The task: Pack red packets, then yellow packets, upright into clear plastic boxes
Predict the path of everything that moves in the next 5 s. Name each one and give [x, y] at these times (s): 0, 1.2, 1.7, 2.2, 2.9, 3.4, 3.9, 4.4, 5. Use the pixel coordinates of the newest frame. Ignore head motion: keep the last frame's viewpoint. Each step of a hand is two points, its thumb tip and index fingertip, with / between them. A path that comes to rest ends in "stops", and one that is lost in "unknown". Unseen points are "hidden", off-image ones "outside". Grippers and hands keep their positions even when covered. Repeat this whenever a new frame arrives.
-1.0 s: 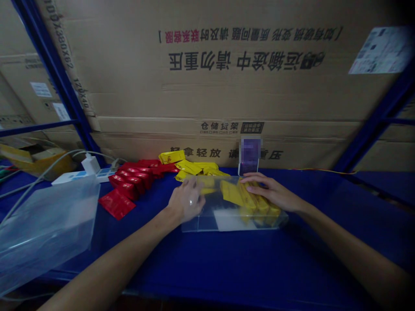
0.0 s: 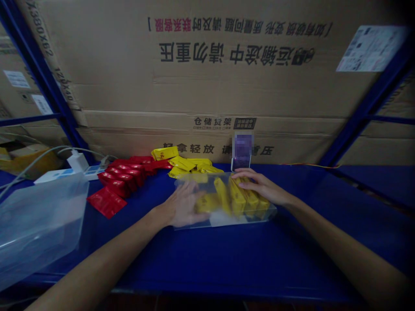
yellow packet: [222, 195] [224, 187] [221, 186] [221, 186] [221, 186] [221, 186] [220, 196] [222, 193] [226, 195]
yellow packet: [207, 203] [207, 192] [200, 189] [199, 194] [197, 195] [194, 195] [199, 194] [204, 193] [216, 200]
left hand: [208, 216]/[208, 195] [206, 192]/[207, 189] [192, 189]/[193, 192] [190, 193]/[198, 193] [190, 203]/[196, 188] [190, 207]/[195, 187] [190, 201]/[196, 188] [198, 197]/[202, 187] [223, 219]/[212, 198]

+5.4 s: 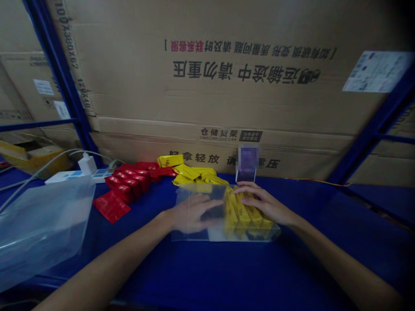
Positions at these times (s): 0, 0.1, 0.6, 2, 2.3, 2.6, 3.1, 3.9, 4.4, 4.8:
clear plastic box: [224, 215] [224, 215] [229, 216] [240, 214] [240, 215] [243, 216] [238, 219] [239, 215] [238, 213] [237, 210]
yellow packet: hidden hidden [183, 176] [166, 202] [164, 200] [175, 206] [193, 218] [209, 215] [219, 208] [219, 208]
left hand: [217, 223]/[223, 205] [205, 216]/[216, 202] [176, 196]/[186, 183] [163, 191]/[173, 189] [159, 189]/[169, 185] [174, 198]/[182, 190] [184, 205]/[191, 203] [196, 200]/[191, 203] [203, 200]/[191, 186] [179, 184]/[187, 172]
right hand: [241, 201]/[234, 195] [242, 201]/[234, 195] [244, 202]/[235, 196] [251, 199]/[243, 194] [251, 199]/[243, 195] [251, 199]/[244, 194] [253, 202]/[245, 197] [250, 199]/[242, 194] [250, 198]/[242, 193] [251, 196]/[244, 188]

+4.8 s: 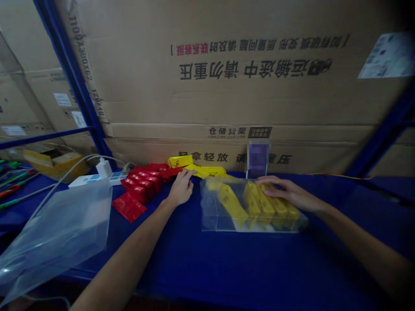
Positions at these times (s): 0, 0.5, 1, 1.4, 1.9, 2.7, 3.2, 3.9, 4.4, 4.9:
yellow packet: [193, 170] [188, 168] [190, 190] [191, 196] [190, 204] [207, 197] [210, 198] [231, 207] stops
yellow packet: hidden hidden hidden hidden hidden hidden hidden [202, 171] [202, 171] [196, 184]
left hand: [191, 183]/[198, 171] [187, 175]/[188, 163] [193, 189]/[191, 179] [192, 205]/[198, 194] [191, 205]/[196, 200] [199, 206]/[204, 198] [207, 206]/[197, 208] [198, 181]/[196, 185] [193, 189]/[206, 179] [197, 197]/[204, 183]

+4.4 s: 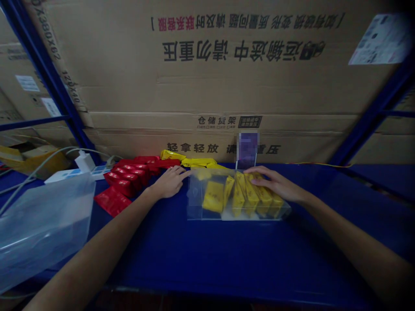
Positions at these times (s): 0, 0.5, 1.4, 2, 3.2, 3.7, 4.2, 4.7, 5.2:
yellow packet: [190, 163] [184, 177] [176, 184] [184, 184] [190, 188] [197, 194] [198, 195] [199, 195] [204, 192]
left hand: [182, 182]/[195, 172] [185, 190]/[192, 175] [167, 175]/[173, 175] [177, 179]/[181, 176] [185, 180]/[188, 180] [192, 188]/[192, 188] [192, 188]/[192, 188] [194, 188]/[194, 188] [198, 184]/[197, 187]

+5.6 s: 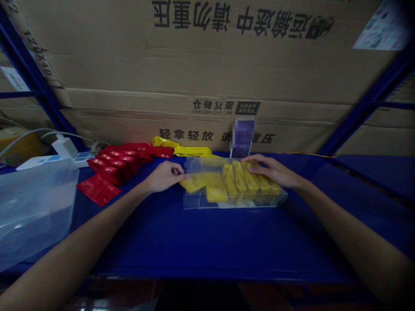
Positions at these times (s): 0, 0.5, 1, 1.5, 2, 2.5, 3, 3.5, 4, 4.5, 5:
yellow packet: [196, 181] [192, 181] [186, 178] [188, 176] [198, 182] [203, 193] [198, 193] [197, 191] [193, 187] [189, 190] [194, 182]
left hand: [189, 177]/[184, 178] [189, 179]/[173, 188] [202, 194]/[222, 187] [212, 192]/[223, 186] [201, 195]/[210, 174] [189, 194]/[208, 179] [190, 184]/[199, 178] [198, 187]/[198, 185] [189, 178]/[193, 182] [180, 177]/[184, 180] [182, 176]/[187, 175]

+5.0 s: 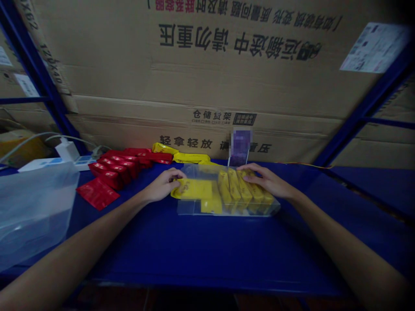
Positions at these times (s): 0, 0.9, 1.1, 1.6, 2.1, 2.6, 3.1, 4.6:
yellow packet: [211, 200] [211, 200] [213, 196] [214, 193] [221, 189] stops
yellow packet: [192, 189] [184, 193] [185, 192] [188, 193] [198, 188] [198, 194] [202, 188] [202, 188]
yellow packet: [184, 158] [184, 158] [184, 158] [184, 158] [184, 158] [184, 158] [184, 158] [168, 176]
left hand: [180, 183]/[185, 182] [177, 185]/[183, 185] [177, 185]/[184, 183] [178, 184]/[185, 183] [187, 190]/[192, 183] [186, 184]/[181, 177] [187, 178]/[176, 173] [157, 163]/[161, 164]

